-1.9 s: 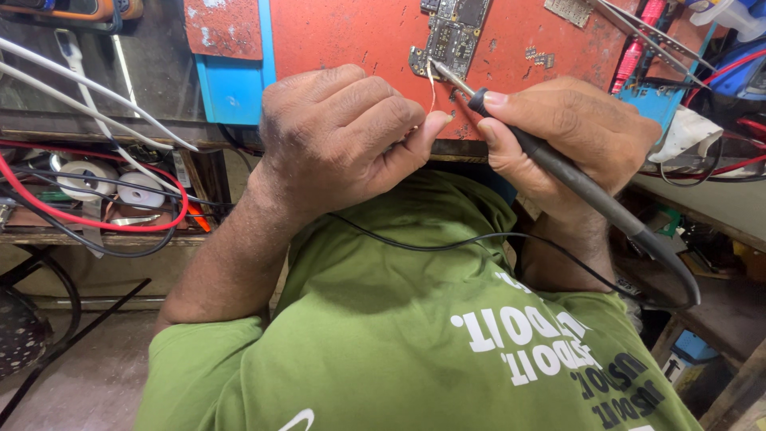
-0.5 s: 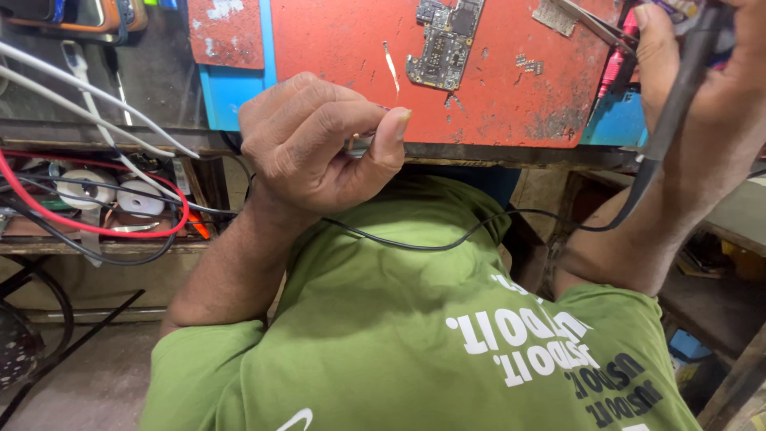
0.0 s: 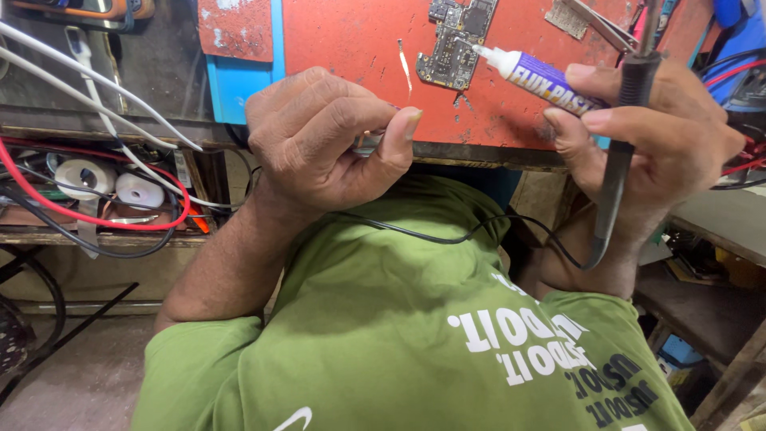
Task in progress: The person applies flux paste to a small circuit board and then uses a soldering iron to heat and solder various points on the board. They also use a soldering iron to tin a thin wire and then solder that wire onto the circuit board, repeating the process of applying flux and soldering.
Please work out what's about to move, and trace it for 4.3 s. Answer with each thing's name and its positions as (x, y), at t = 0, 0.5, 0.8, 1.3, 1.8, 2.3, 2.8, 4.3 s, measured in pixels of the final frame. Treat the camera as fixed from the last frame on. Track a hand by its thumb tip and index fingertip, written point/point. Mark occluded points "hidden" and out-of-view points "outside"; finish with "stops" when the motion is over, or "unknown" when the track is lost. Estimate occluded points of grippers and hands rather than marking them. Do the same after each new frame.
black soldering iron: (631, 108) (595, 105) (596, 103) (681, 115) (640, 118) (626, 122) (625, 123) (649, 119)
flux paste syringe: (553, 87) (531, 80) (531, 78) (589, 87) (531, 112) (523, 111) (523, 113) (539, 106)
right hand: (547, 118)/(602, 108) (524, 112)/(564, 120) (527, 108)/(565, 117) (586, 117)/(655, 99) (568, 132)/(632, 116) (568, 127)/(614, 124) (570, 127)/(610, 126) (590, 121)/(644, 121)

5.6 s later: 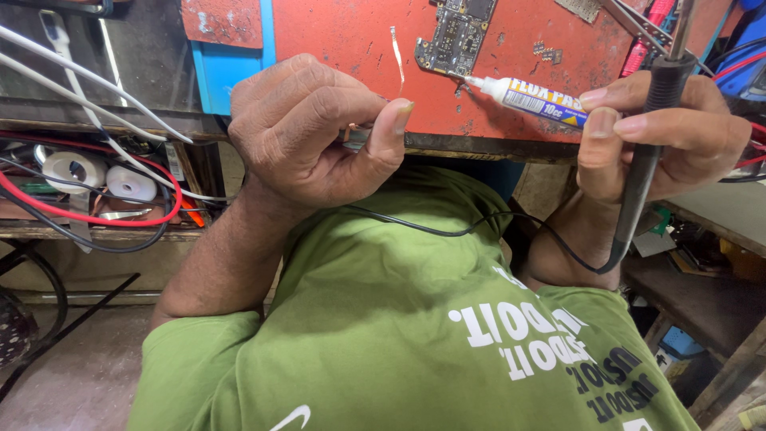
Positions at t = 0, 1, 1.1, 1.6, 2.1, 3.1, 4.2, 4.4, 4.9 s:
black soldering iron: (658, 113) (667, 100) (668, 100) (674, 98) (679, 87) (614, 140) (581, 151) (563, 162) (557, 158)
flux paste syringe: (548, 103) (560, 84) (560, 83) (567, 78) (571, 71) (720, 8) stops
thin copper wire (solder wick): (399, 62) (444, 79) (446, 79) (452, 80) (453, 78) (444, 54) (454, 66) stops
left hand: (401, 93)/(372, 115) (438, 114)/(408, 123) (442, 115)/(413, 122) (448, 115)/(416, 123) (442, 114)/(416, 122) (438, 92)/(418, 96) (457, 107)/(426, 107) stops
right hand: (596, 112)/(636, 119) (605, 99)/(653, 103) (605, 99)/(654, 102) (615, 93)/(655, 100) (612, 90)/(655, 91) (562, 100)/(613, 68) (505, 94)/(529, 83) (492, 102)/(522, 86) (499, 102)/(523, 84)

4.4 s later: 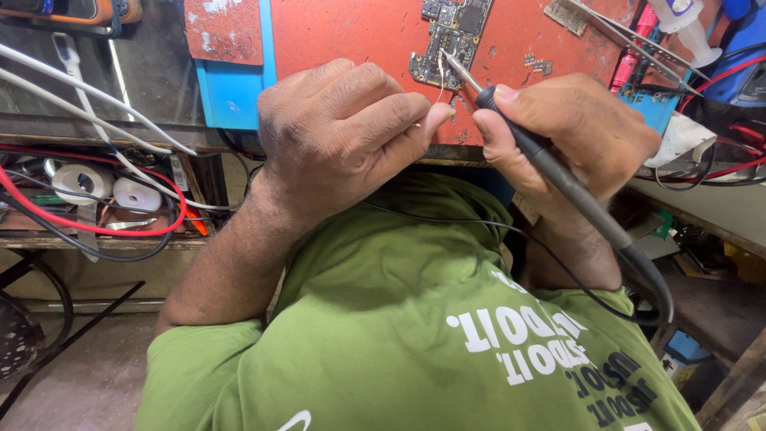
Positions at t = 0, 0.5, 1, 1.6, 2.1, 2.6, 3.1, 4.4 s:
black soldering iron: (548, 165) (543, 162) (572, 165) (556, 162) (565, 163) (564, 158) stops
thin copper wire (solder wick): (442, 77) (443, 74) (450, 69) stops
left hand: (447, 114)/(417, 114) (445, 111)/(415, 110) (441, 114)/(420, 108) (441, 113)/(427, 103) stops
right hand: (479, 109)/(505, 93) (486, 109)/(507, 92) (511, 103)/(532, 91) (494, 107)/(509, 94) (505, 104)/(524, 92) (497, 101)/(517, 93) stops

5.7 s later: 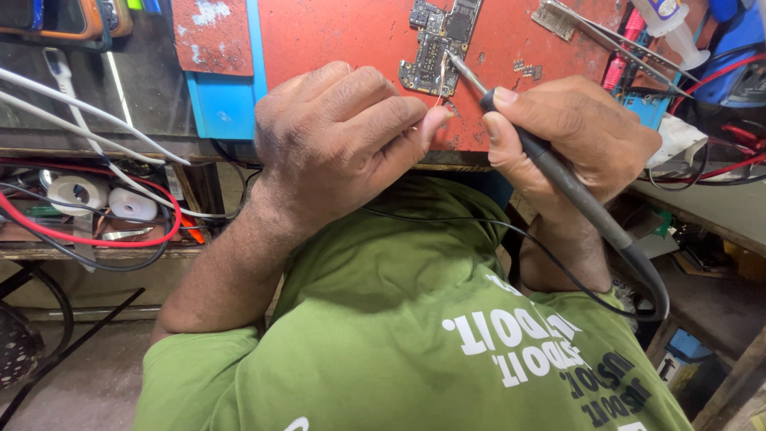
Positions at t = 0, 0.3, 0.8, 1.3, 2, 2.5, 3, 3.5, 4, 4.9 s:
black soldering iron: (551, 165) (551, 166) (548, 165) (547, 168) (551, 173) (543, 167) (555, 169) (570, 164) stops
thin copper wire (solder wick): (442, 79) (441, 80) (439, 82) (439, 87) (437, 87) (440, 88) (439, 86) (442, 87) (440, 85) (441, 95)
left hand: (444, 116)/(416, 116) (443, 116)/(417, 117) (442, 118)/(410, 122) (441, 119)/(407, 129) (441, 121)/(408, 128) (445, 126)/(413, 127) (444, 127)/(414, 125) (445, 127)/(416, 127) (448, 128)/(414, 128) (447, 133)/(407, 136)

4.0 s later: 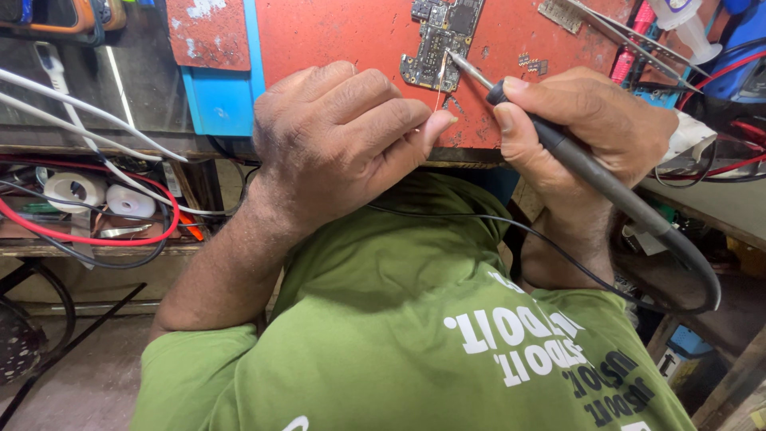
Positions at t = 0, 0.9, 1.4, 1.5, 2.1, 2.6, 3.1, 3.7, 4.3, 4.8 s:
black soldering iron: (573, 159) (571, 164) (567, 164) (568, 172) (567, 173) (564, 177) (566, 181) (567, 183) (572, 178) (552, 175)
thin copper wire (solder wick): (440, 80) (442, 91) (436, 93) (432, 100) (431, 104) (431, 107) (431, 114) (429, 117) (419, 103) (423, 108)
left hand: (449, 124)/(414, 125) (448, 129)/(407, 133) (441, 130)/(402, 138) (438, 132)/(400, 140) (435, 141)/(395, 149) (433, 145)/(396, 151) (428, 148)/(393, 152) (431, 155)/(387, 162) (426, 141)/(395, 142) (428, 148)/(398, 144)
right hand: (496, 109)/(514, 96) (497, 111)/(516, 100) (493, 116)/(512, 105) (493, 117)/(510, 106) (487, 126)/(506, 111) (485, 131)/(504, 114) (483, 136)/(503, 114) (486, 143)/(505, 126) (502, 130)/(521, 116) (478, 131)/(492, 117)

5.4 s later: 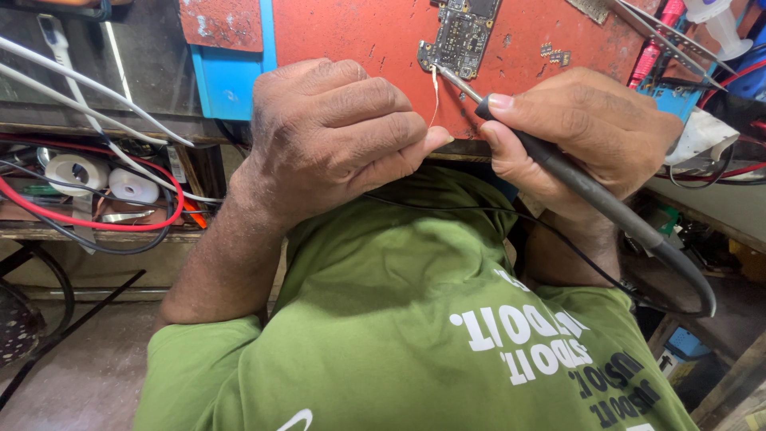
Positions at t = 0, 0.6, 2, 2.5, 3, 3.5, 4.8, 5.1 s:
black soldering iron: (565, 170) (566, 169) (563, 179) (563, 178) (562, 179) (564, 178) (586, 215) (596, 208)
thin copper wire (solder wick): (436, 93) (434, 93) (430, 101) (432, 99) (431, 100) (433, 99) (451, 221) (442, 213)
left hand: (441, 136)/(412, 133) (442, 139)/(410, 137) (436, 139)/(398, 144) (433, 139)/(399, 145) (433, 138)/(396, 146) (433, 138)/(397, 144) (433, 266)/(424, 229) (408, 237)/(407, 193)
right hand: (482, 123)/(505, 104) (487, 123)/(507, 103) (483, 128)/(501, 112) (483, 129)/(501, 112) (481, 127)/(499, 110) (483, 128)/(501, 111) (487, 216)/(588, 167) (490, 190)/(607, 153)

